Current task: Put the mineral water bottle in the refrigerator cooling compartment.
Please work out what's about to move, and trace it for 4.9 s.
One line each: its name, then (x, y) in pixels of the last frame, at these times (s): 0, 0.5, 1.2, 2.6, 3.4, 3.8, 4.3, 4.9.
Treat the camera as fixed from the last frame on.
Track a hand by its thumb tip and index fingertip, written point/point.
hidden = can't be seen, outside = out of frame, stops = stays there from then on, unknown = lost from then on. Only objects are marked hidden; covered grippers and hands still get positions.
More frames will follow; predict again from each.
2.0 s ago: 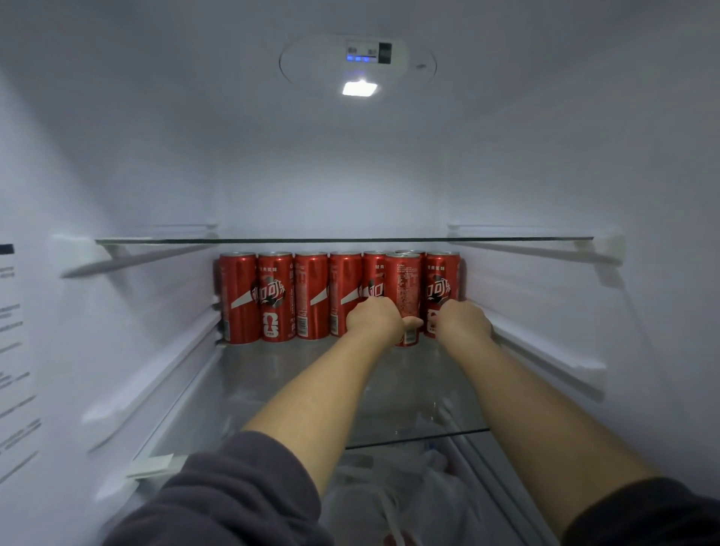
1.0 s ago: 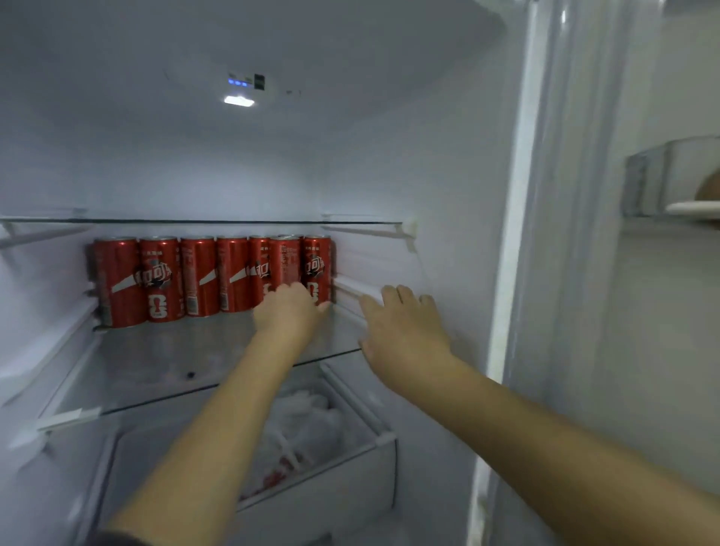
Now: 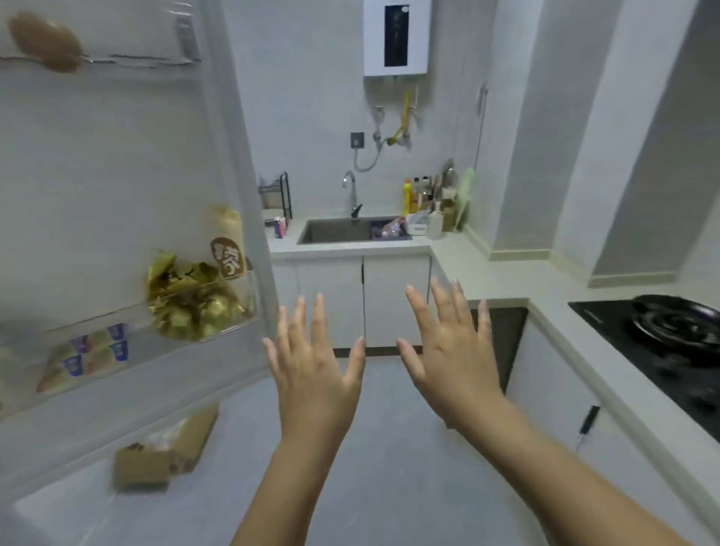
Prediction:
left hand: (359, 336)/(318, 293) (655, 340)/(619, 299) outside outside outside outside outside outside
right hand: (398, 343)/(413, 290) (710, 360)/outside outside outside outside outside outside outside

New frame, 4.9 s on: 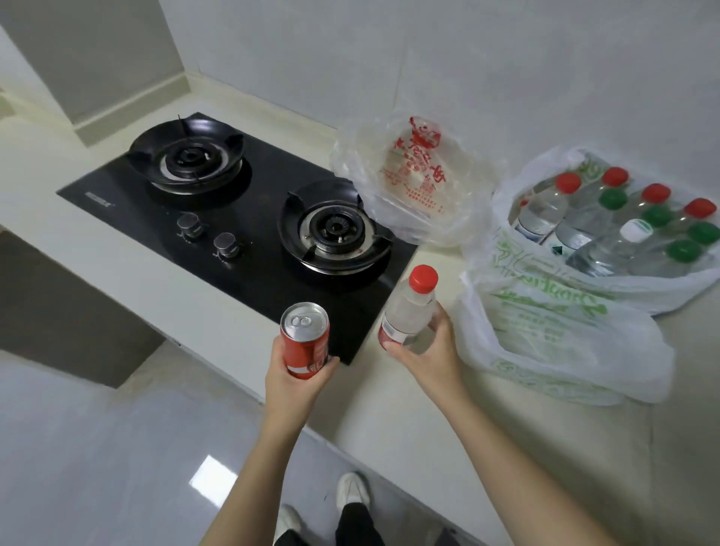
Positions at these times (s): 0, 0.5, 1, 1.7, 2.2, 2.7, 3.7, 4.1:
red cola can: (305, 341) (305, 347) (281, 330) (88, 392) hidden hidden hidden hidden
red-capped water bottle: (407, 311) (410, 314) (407, 287) (257, 269) outside hidden hidden hidden
left hand: (339, 365)/(306, 329) (336, 359)/(303, 332) (325, 333)/(285, 316) (133, 383)/(100, 361) unknown
right hand: (382, 345)/(420, 302) (374, 336)/(398, 325) (368, 336)/(384, 316) (230, 348)/(245, 298) outside unknown

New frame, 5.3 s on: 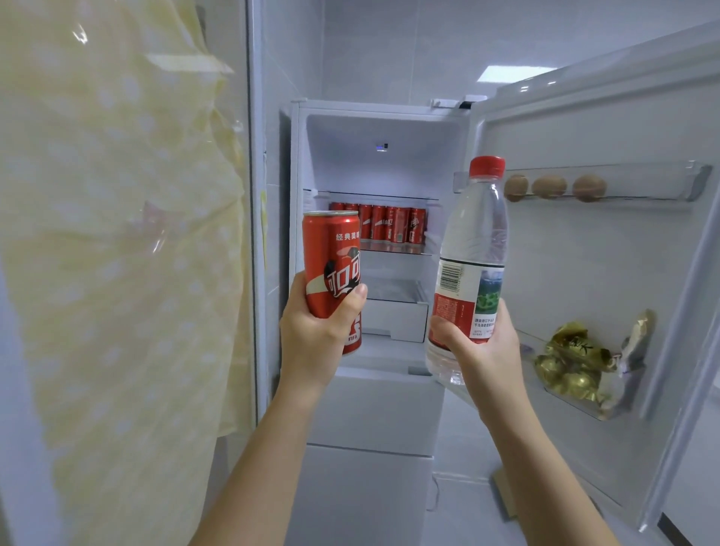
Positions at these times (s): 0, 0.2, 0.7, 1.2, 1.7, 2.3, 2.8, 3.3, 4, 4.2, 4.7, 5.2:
red cola can: (333, 280) (331, 273) (323, 252) (340, 251) (366, 226) (380, 221) stops
red-capped water bottle: (469, 274) (440, 276) (391, 250) (393, 243) (400, 234) (396, 228) (397, 230) (398, 235) (396, 238) (387, 242) (366, 262) (366, 278)
left hand: (362, 288)/(340, 267) (356, 280)/(337, 264) (339, 256)/(328, 247) (352, 253)/(343, 246) (373, 229)/(369, 230) (389, 228)/(376, 220) (389, 231)/(377, 223) (392, 232)/(377, 222) (388, 223)/(382, 221) (383, 229)/(383, 226) (357, 255)/(355, 252) (352, 285)/(348, 278)
right hand: (435, 324)/(452, 296) (417, 315)/(433, 291) (383, 285)/(396, 272) (385, 270)/(398, 260) (391, 253)/(404, 245) (389, 250)/(403, 242) (390, 251)/(404, 243) (391, 258)/(399, 253) (388, 259)/(399, 252) (376, 266)/(389, 255) (372, 287)/(377, 270) (384, 299)/(382, 279)

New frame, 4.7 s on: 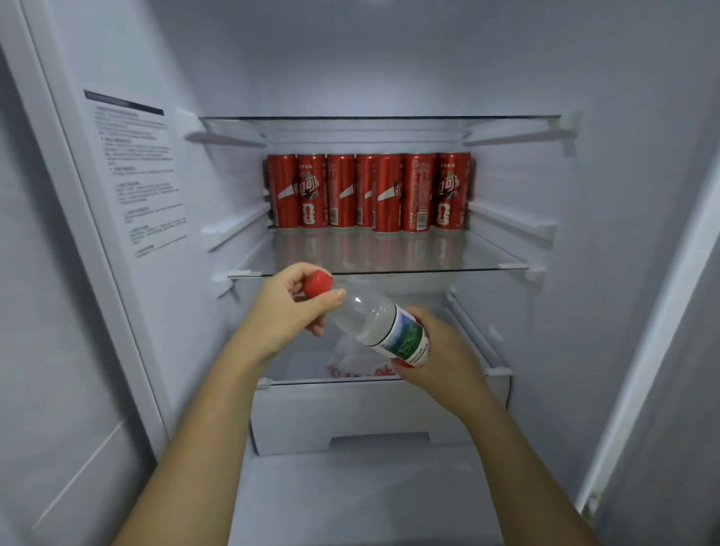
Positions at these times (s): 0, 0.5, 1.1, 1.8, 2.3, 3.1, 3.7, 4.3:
red-capped water bottle: (371, 319) (370, 344) (358, 346) (356, 322) (291, 304) (281, 308) (283, 310) (282, 321)
left hand: (342, 297)/(334, 286) (337, 361)/(323, 342) (326, 369)/(313, 353) (358, 335)/(352, 301) (301, 311)/(300, 290) (299, 306)/(304, 283) (322, 311)/(324, 286) (414, 474)/(406, 409)
right hand: (387, 365)/(395, 317) (410, 367)/(398, 321) (397, 361)/(383, 316) (389, 340)/(409, 311) (385, 344)/(396, 326) (386, 345)/(396, 326) (387, 344)/(396, 327) (447, 480)/(463, 423)

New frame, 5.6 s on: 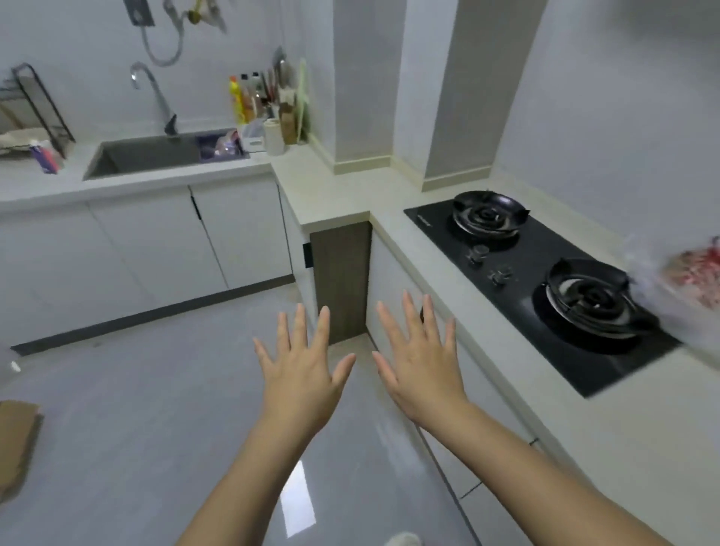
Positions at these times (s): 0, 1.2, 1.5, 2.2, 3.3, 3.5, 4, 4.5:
red-capped water bottle: hidden outside outside outside (674, 295) (592, 327) (565, 339) (554, 337)
white-capped water bottle with green label: hidden outside outside outside outside outside (685, 369) (673, 374)
left hand: (351, 347)/(322, 302) outside outside outside outside/(709, 238) (642, 286)/(620, 281) (604, 307)/(581, 299) (584, 359)/(548, 310)
right hand: (375, 348)/(384, 297) outside outside outside outside (717, 325)/outside (685, 344)/(701, 353) (644, 383)/(705, 371)

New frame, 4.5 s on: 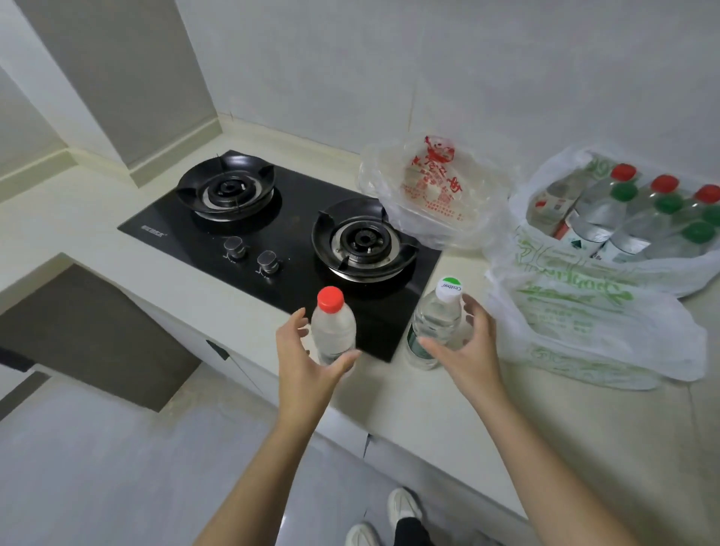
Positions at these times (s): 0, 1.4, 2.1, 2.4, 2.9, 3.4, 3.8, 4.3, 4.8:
red-capped water bottle: (333, 329) (322, 315) (175, 268) (5, 365) hidden hidden hidden hidden hidden
white-capped water bottle with green label: (434, 324) (435, 299) (350, 211) (246, 232) outside hidden hidden hidden hidden
left hand: (360, 353)/(307, 311) (358, 352)/(330, 328) (261, 315)/(201, 293) (137, 389)/(45, 389) unknown
right hand: (419, 341)/(458, 296) (398, 342)/(419, 323) (317, 298)/(337, 255) (230, 325)/(249, 275) outside unknown

